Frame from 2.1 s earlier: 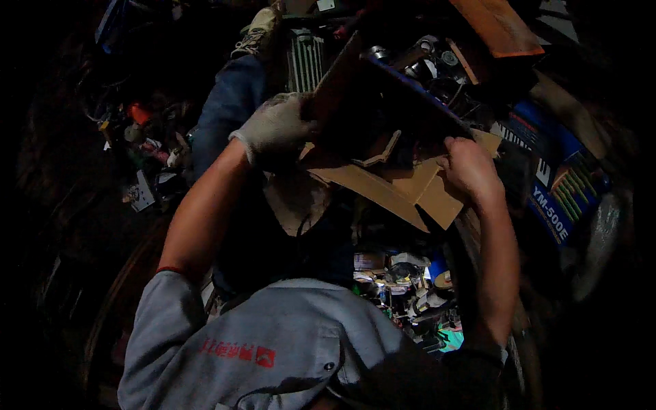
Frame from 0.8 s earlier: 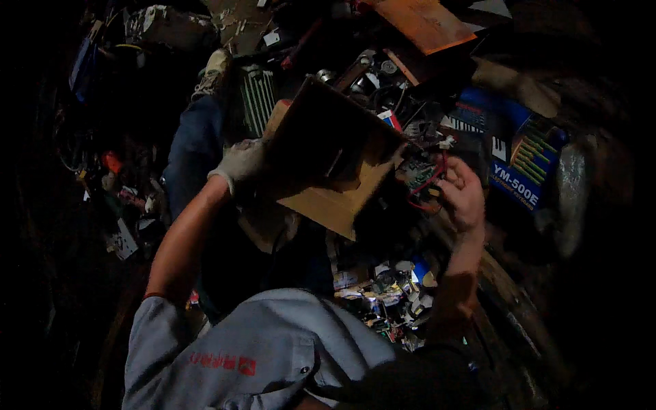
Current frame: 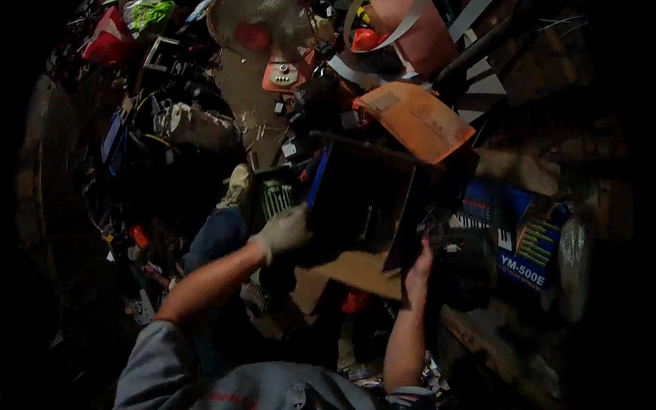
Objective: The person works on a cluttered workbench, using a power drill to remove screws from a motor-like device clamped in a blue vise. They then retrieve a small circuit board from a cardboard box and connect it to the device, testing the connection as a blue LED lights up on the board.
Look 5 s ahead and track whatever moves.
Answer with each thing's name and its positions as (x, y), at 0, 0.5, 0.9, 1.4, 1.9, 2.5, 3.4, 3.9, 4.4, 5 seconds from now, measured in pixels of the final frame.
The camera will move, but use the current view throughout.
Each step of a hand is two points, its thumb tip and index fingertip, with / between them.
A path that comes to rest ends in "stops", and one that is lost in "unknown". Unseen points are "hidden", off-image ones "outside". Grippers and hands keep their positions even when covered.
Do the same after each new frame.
blue cardboard box: (364, 207) (416, 107) (389, 110) hidden hidden hidden hidden hidden hidden hidden
small green circuit board with wires: (426, 228) (466, 204) (455, 317) hidden hidden hidden outside outside outside outside
loose blue work glove: hidden hidden (152, 244) outside outside outside outside outside outside outside
left hand: (312, 230)/(308, 204) (392, 106)/(387, 112) (135, 240)/(138, 227) outside outside outside outside outside outside outside
right hand: (426, 238)/(423, 227) (469, 212)/(467, 197) (455, 329)/(466, 316) (483, 307)/(494, 305) (375, 329)/(386, 314) (188, 404)/(186, 397) outside outside outside outside

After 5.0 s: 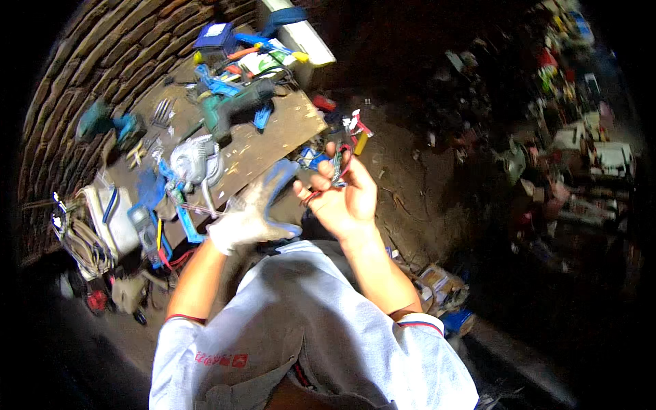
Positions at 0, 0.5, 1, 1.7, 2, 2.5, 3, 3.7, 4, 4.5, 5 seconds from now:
small green circuit board with wires: (336, 174) (444, 173) (462, 189) (469, 180) (472, 177) (476, 172) (432, 165) (302, 220) (260, 227) (266, 215) (281, 205)
dark gray battery pack: hidden hidden hidden hidden hidden (439, 109) (377, 173) (246, 261) (244, 272) (256, 270) (261, 249)
left hand: (288, 218)/(285, 169) (403, 196)/(399, 194) (455, 181)/(453, 187) (436, 116)/(426, 114) (437, 110)/(429, 112) (441, 104)/(447, 106) (365, 165)/(373, 156) (222, 265)/(240, 247) (217, 280)/(240, 255) (243, 279)/(252, 255) (269, 264)/(250, 235)
right hand: (351, 154)/(336, 145) (455, 178)/(440, 164) (470, 186)/(463, 183) (451, 195)/(448, 199) (451, 184)/(448, 188) (478, 174)/(476, 174) (448, 161)/(443, 161) (311, 211)/(310, 215) (289, 221)/(281, 220) (287, 228)/(284, 219) (302, 209)/(298, 202)

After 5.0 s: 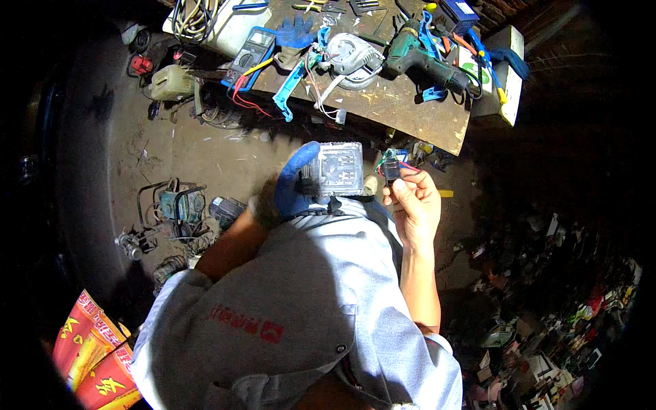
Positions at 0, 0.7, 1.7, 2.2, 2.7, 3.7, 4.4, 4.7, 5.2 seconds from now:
small green circuit board with wires: (386, 161) (383, 147) (370, 148) (368, 150) (365, 150) (366, 156) (373, 160) (371, 152) (387, 160)
dark gray battery pack: (333, 169) (333, 164) (330, 167) (328, 172) (315, 175) (323, 175) (340, 195) (342, 198) (350, 203)
left hand: (325, 185)/(337, 150) (320, 152)/(336, 148) (310, 160)/(325, 151) (315, 169)/(321, 150) (299, 167)/(304, 158) (315, 184)/(319, 160) (343, 218)/(363, 149) (348, 208)/(363, 160) (355, 207)/(361, 164)
right hand: (398, 182)/(400, 174) (371, 178)/(373, 172) (365, 182)/(367, 179) (359, 182)/(360, 181) (349, 186)/(357, 168) (362, 187)/(365, 169) (370, 194)/(367, 171) (370, 193)/(370, 174) (383, 196)/(380, 169)

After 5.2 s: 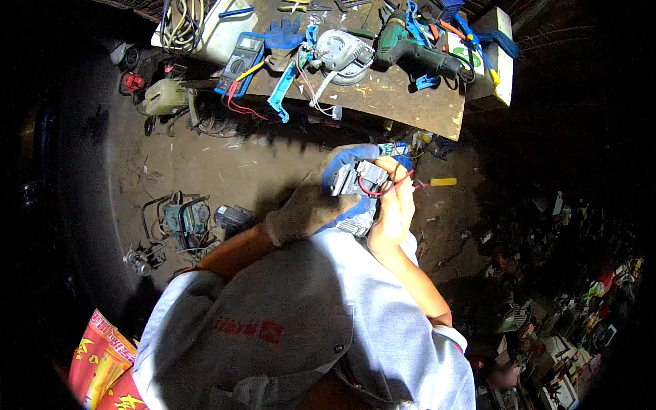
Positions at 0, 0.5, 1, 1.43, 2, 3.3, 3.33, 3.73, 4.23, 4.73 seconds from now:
small green circuit board with wires: (387, 151) (364, 152) (357, 152) (320, 122) (259, 131) (325, 147) (327, 148) (344, 144) (365, 145) (368, 144)
dark gray battery pack: (355, 197) (348, 200) (331, 191) (301, 172) (244, 188) (313, 200) (315, 201) (318, 198) (310, 183) (311, 186)
left hand: (360, 200)/(362, 157) (360, 200)/(359, 166) (335, 215)/(335, 157) (249, 178)/(290, 126) (191, 187)/(234, 143) (323, 174)/(335, 163) (324, 175)/(337, 162) (333, 174)/(339, 159) (312, 154)/(325, 153) (313, 158)/(325, 153)
right hand: (387, 187)/(381, 160) (380, 179)/(374, 179) (405, 200)/(392, 201) (392, 130)/(361, 129) (309, 136)/(277, 143) (360, 157)/(364, 146) (351, 159)/(356, 146) (337, 159)/(343, 149) (358, 155)/(360, 147) (364, 151)/(362, 142)

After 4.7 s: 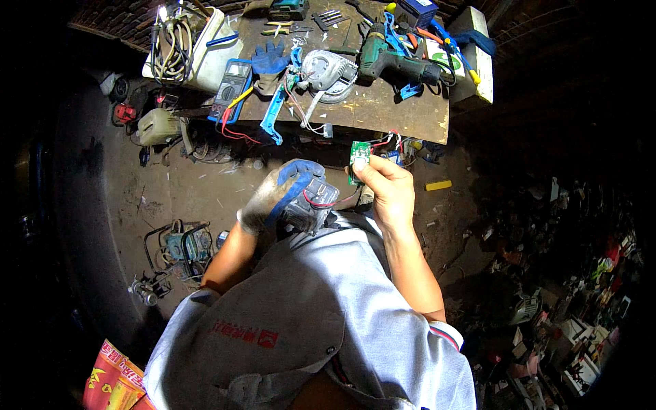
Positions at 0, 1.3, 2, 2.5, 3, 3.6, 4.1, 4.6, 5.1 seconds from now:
small green circuit board with wires: (360, 159) (351, 166) (347, 165) (348, 166) (340, 169) stops
dark gray battery pack: (310, 204) (331, 185) (327, 184) (327, 184) (318, 182) stops
left hand: (309, 178)/(320, 172) (347, 205)/(346, 142) (344, 204)/(342, 144) (343, 203)/(342, 144) (339, 202)/(334, 143) stops
right hand: (356, 166)/(353, 158) (347, 176)/(346, 167) (344, 174)/(341, 164) (344, 176)/(343, 166) (350, 185)/(350, 169) (341, 187)/(349, 180) (340, 185)/(347, 180) (340, 179)/(348, 181) (340, 179)/(348, 179)

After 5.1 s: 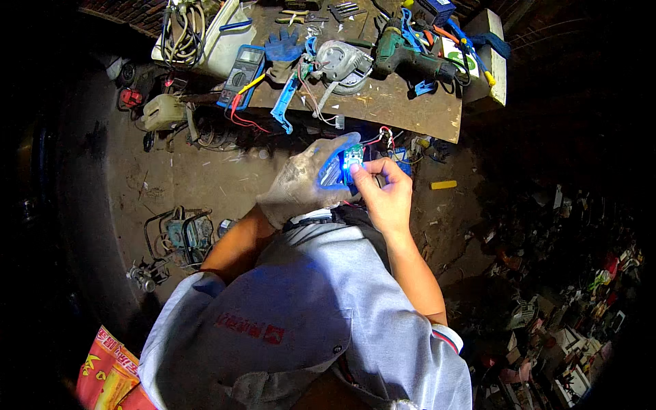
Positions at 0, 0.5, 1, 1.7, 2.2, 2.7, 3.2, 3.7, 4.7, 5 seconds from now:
small green circuit board with wires: (354, 160) (353, 161) (354, 163) (352, 162) (353, 161) (354, 160) (356, 159) (357, 159) (345, 144) (344, 147)
dark gray battery pack: (332, 174) (333, 175) (332, 176) (330, 176) (331, 174) (333, 174) (335, 173) (336, 173) (349, 190) (349, 191)
left hand: (352, 198)/(350, 138) (348, 198)/(352, 138) (348, 199)/(351, 140) (354, 199)/(350, 140) (349, 197)/(349, 138) (353, 197)/(351, 137) (357, 197)/(353, 137) (357, 197)/(354, 138) (350, 162)/(340, 127) (352, 168)/(338, 128)
right hand: (353, 171)/(360, 172) (356, 169)/(362, 172) (354, 170)/(362, 173) (354, 170)/(362, 173) (354, 169)/(361, 173) (354, 169)/(363, 172) (358, 168)/(365, 172) (358, 167)/(364, 172) (359, 183)/(372, 159) (363, 181)/(371, 162)

